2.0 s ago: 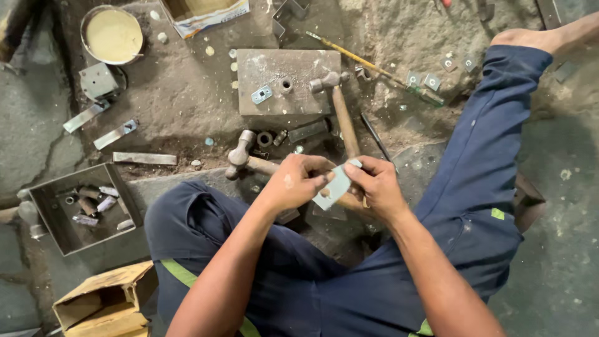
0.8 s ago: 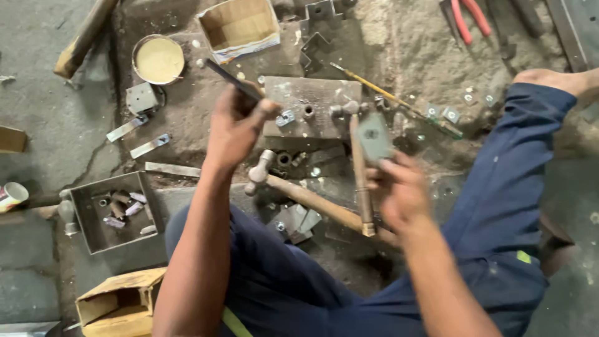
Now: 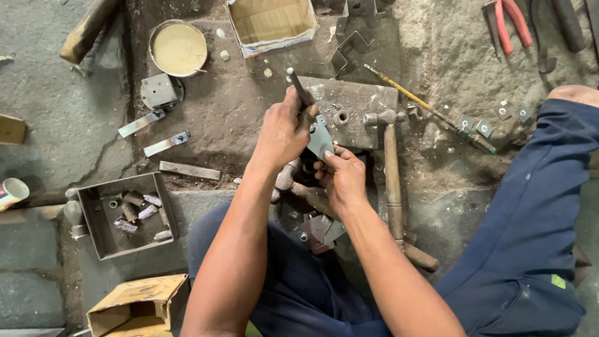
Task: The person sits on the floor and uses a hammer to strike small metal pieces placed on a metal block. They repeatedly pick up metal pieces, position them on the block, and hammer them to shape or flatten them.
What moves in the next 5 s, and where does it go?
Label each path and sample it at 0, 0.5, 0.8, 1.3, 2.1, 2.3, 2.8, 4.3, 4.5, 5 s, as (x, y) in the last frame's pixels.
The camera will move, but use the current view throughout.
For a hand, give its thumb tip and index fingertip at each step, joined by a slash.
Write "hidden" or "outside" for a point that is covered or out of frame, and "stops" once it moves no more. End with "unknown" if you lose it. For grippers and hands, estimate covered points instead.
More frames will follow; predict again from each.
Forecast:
tapered grey metal plate: (320, 139) (323, 141) (323, 138) (328, 133) (308, 107) (303, 101) (291, 86) (292, 75) (294, 95) (306, 109)
small ball-peen hammer with wooden handle: (391, 167) (391, 167) (389, 149) (438, 151) (366, 130) (332, 121) (332, 125) (396, 148) (398, 142) (398, 142)
dark steel punch rod: (300, 90) (318, 104) (323, 97) (325, 91) (290, 67) (289, 59) (263, 52) (278, 55) (278, 56) (295, 64)
small metal tab with square hole: (313, 118) (313, 118) (313, 118) (313, 118) (313, 118) (313, 118) (313, 118) (313, 118) (313, 118) (337, 137)
left hand: (312, 109)/(306, 101) (319, 118)/(314, 112) (316, 112)/(316, 103) (316, 116)/(322, 102) (285, 75)/(292, 62) (291, 80)/(296, 68) (273, 73)/(267, 71) (280, 83)/(278, 81) (280, 85)/(278, 86) (296, 96)/(294, 97)
right hand: (327, 152)/(327, 147) (393, 168)/(402, 172) (378, 192)/(392, 180) (418, 226)/(432, 216) (360, 184)/(370, 180) (329, 160)/(345, 159) (330, 162)/(344, 161) (383, 167)/(384, 180) (360, 140)/(371, 126) (335, 138)/(331, 125)

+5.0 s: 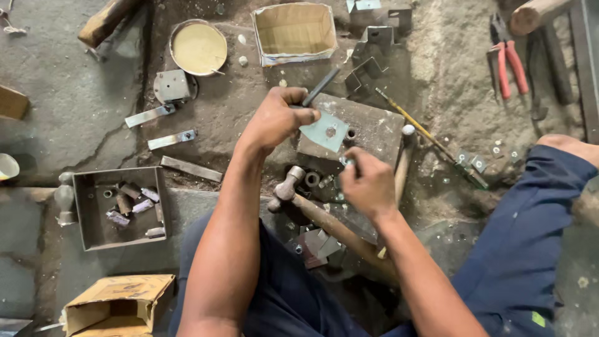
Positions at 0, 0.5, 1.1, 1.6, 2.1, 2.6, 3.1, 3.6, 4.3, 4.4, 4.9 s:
tapered grey metal plate: (325, 131) (339, 181) (399, 205) (491, 230) (423, 222) (414, 223) (415, 225) (416, 229) (414, 227) (411, 229) (415, 232)
dark steel punch rod: (319, 88) (359, 139) (393, 171) (449, 260) hidden hidden hidden hidden hidden hidden (465, 277)
small metal tab with square hole: (346, 161) (347, 190) (405, 225) (489, 248) (424, 244) (416, 242) (415, 243) (415, 248) (413, 247) (411, 246) (414, 250)
left hand: (318, 118)/(315, 118) (344, 167)/(345, 162) (377, 181)/(370, 192) (430, 256)/(434, 245) (418, 237)/(413, 237) (407, 233)/(410, 230) (411, 250)/(411, 227) (410, 253)/(413, 236) (406, 251)/(410, 235) (405, 249)/(406, 237) (407, 255)/(411, 235)
right hand: (349, 162)/(347, 149) (358, 190)/(357, 174) (416, 228)/(408, 232) (492, 253)/(483, 255) (427, 254)/(419, 250) (449, 252)/(449, 242) (447, 251)/(442, 240) (422, 255)/(422, 249) (417, 250)/(417, 239) (439, 251)/(441, 239) (529, 292)/(529, 289)

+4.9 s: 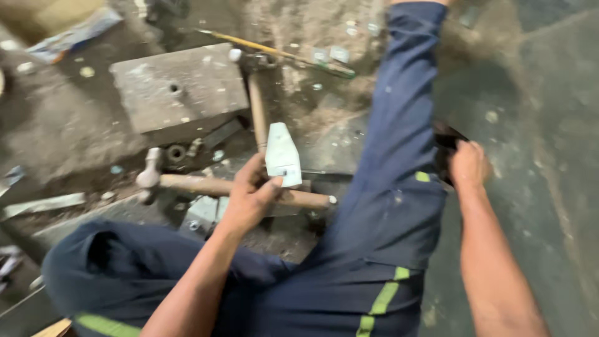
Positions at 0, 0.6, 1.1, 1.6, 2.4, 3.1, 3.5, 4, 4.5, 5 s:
tapered grey metal plate: (283, 154) (290, 159) (286, 157) (287, 158) (284, 164) (310, 188) (308, 202) (123, 98) (127, 96) (133, 92)
small hollow metal rivet: hidden hidden hidden (291, 176) (288, 177) hidden hidden (121, 91) (128, 89) (138, 92)
left hand: (282, 180)/(282, 159) (290, 189)/(291, 164) (291, 192)/(294, 172) (283, 177)/(287, 166) (277, 183)/(271, 174) (284, 213)/(306, 188) (282, 226)/(298, 205) (122, 104)/(119, 92) (133, 97)/(133, 89) (130, 91)/(142, 96)
right hand: (457, 150)/(457, 147) (360, 164)/(354, 159) (290, 184)/(287, 177) (307, 181)/(302, 176) (305, 179)/(304, 166) (313, 172)/(299, 166) (310, 182)/(293, 182) (166, 125)/(163, 117) (126, 89)/(125, 84) (136, 92)/(135, 85)

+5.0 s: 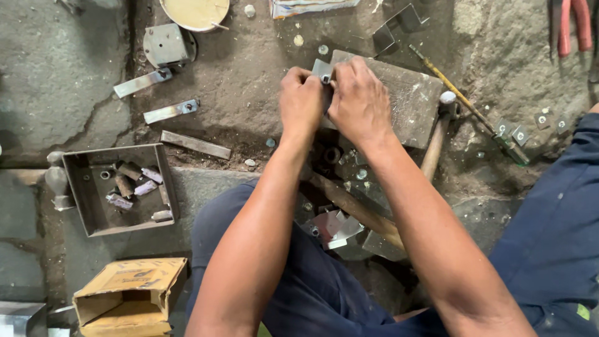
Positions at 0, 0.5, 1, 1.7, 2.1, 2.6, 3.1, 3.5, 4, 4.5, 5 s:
tapered grey metal plate: (322, 77) (330, 80) (327, 91) (326, 90) (330, 87) (331, 88) (334, 90) (331, 95) (333, 92) (332, 90) (328, 97)
small ball-peen hammer with wooden handle: (435, 146) (435, 146) (435, 146) (435, 146) (445, 162) (393, 121) (391, 120) (364, 126) (388, 129) (404, 119) (383, 128)
left hand: (313, 71)/(314, 78) (324, 59)/(314, 78) (322, 62)/(313, 83) (317, 61)/(308, 83) (320, 56)/(310, 78) (321, 61)/(313, 82) (323, 59)/(312, 79) (324, 62)/(313, 81) (322, 67)/(313, 85) (319, 63)/(309, 82) (319, 63)/(309, 82)
right hand: (335, 84)/(339, 77) (336, 82)/(339, 75) (337, 83)/(336, 75) (393, 83)/(399, 69) (432, 169)/(438, 165) (384, 165)/(404, 121) (380, 160)/(396, 121) (371, 158)/(381, 119) (371, 165)/(378, 131) (378, 168)/(379, 147) (375, 166)/(393, 130)

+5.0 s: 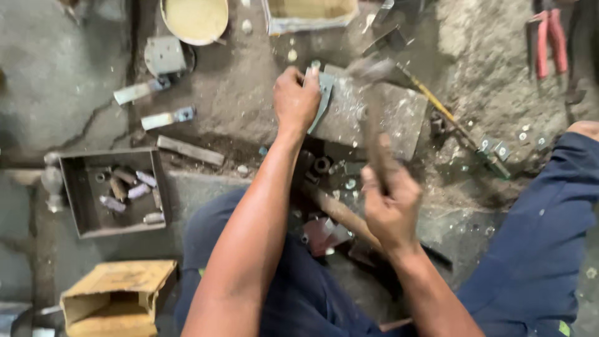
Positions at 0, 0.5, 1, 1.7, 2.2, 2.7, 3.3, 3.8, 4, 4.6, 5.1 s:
tapered grey metal plate: (323, 98) (324, 95) (327, 88) (322, 90) (325, 94) (325, 92) (324, 91) (322, 89) (327, 89) (323, 87) (389, 169)
small ball-peen hammer with wooden handle: (377, 131) (361, 125) (371, 122) (363, 119) (384, 127) (397, 115) (391, 117) (357, 124) (368, 128) (383, 169) (465, 151)
left hand: (316, 64)/(305, 82) (318, 58)/(307, 77) (317, 62)/(307, 81) (317, 59)/(307, 78) (314, 68)/(305, 85) (314, 61)/(306, 81) (315, 62)/(306, 79) (317, 55)/(306, 74) (316, 61)/(307, 78) (317, 46)/(307, 67) (415, 134)/(402, 155)
right hand: (368, 168)/(387, 134) (364, 157)/(374, 120) (364, 156)/(375, 126) (365, 148)/(382, 113) (358, 161)/(370, 125) (381, 155)/(391, 129) (374, 159)/(394, 124) (360, 158)/(374, 120) (359, 161)/(374, 124) (377, 195)/(395, 162) (419, 157)/(431, 152)

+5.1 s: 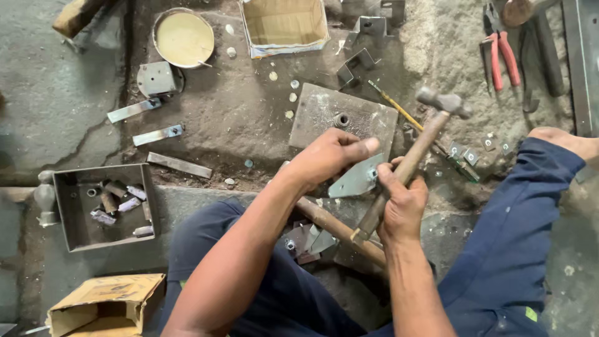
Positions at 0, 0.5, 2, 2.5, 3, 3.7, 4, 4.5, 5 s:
tapered grey metal plate: (358, 178) (312, 113) (294, 87) (293, 90) (294, 92) (291, 89) stops
small ball-peen hammer with wooden handle: (416, 156) (390, 154) (324, 133) (325, 133) (321, 139) (371, 128) (373, 126) (348, 133) (324, 136)
left hand: (375, 145)/(368, 165) (315, 105)/(317, 110) (300, 69)/(288, 91) (298, 68)/(291, 84) (299, 72)/(288, 89) (296, 74)/(282, 96) (295, 75)/(282, 93) (294, 72)/(283, 85) (296, 71)/(285, 88)
right hand: (383, 166)/(393, 161) (356, 168)/(363, 163) (323, 163)/(336, 133) (326, 161)/(340, 126) (324, 160)/(338, 132) (338, 160)/(338, 156) (333, 162)/(334, 168) (334, 157)/(338, 152) (324, 156)/(337, 155)

